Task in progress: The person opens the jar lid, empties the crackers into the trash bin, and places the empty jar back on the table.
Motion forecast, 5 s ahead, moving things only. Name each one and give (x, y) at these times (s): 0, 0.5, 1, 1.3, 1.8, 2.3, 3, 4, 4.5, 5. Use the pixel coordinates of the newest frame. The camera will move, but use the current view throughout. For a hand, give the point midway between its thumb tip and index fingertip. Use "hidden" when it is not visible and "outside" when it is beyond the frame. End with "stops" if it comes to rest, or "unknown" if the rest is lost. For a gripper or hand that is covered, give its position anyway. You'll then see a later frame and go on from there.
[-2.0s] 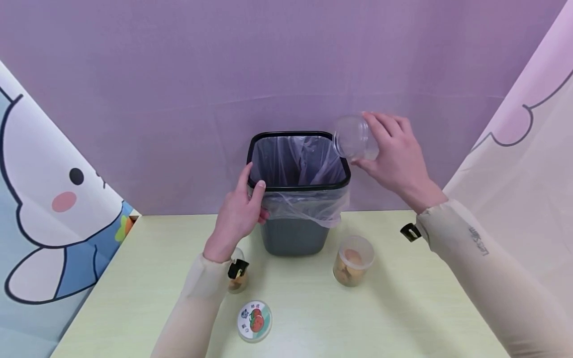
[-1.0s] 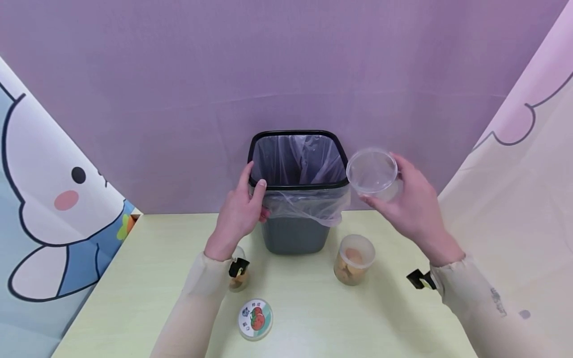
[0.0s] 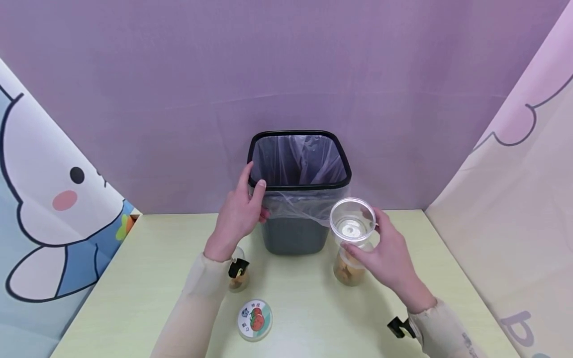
empty clear plastic jar: (353, 224) (335, 240) (315, 256) (309, 262) (302, 268) stops
right hand: (355, 226) (335, 243) (316, 258) (310, 264) (302, 270) (303, 269) (306, 268) (323, 265) (362, 251) (364, 252)

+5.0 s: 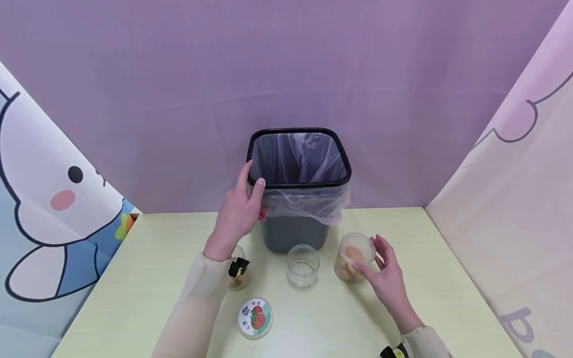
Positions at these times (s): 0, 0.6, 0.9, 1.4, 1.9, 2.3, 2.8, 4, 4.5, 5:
wide lidded jar of crackers: (355, 258) (354, 257) (355, 257) (354, 261) (349, 275) (337, 288) (317, 299) (305, 301) stops
left hand: (256, 168) (256, 168) (256, 169) (256, 169) (256, 168) (256, 168) (256, 168) (254, 176) (256, 208) (273, 255)
right hand: (364, 250) (356, 256) (355, 256) (354, 260) (349, 275) (336, 289) (314, 300) (303, 302) stops

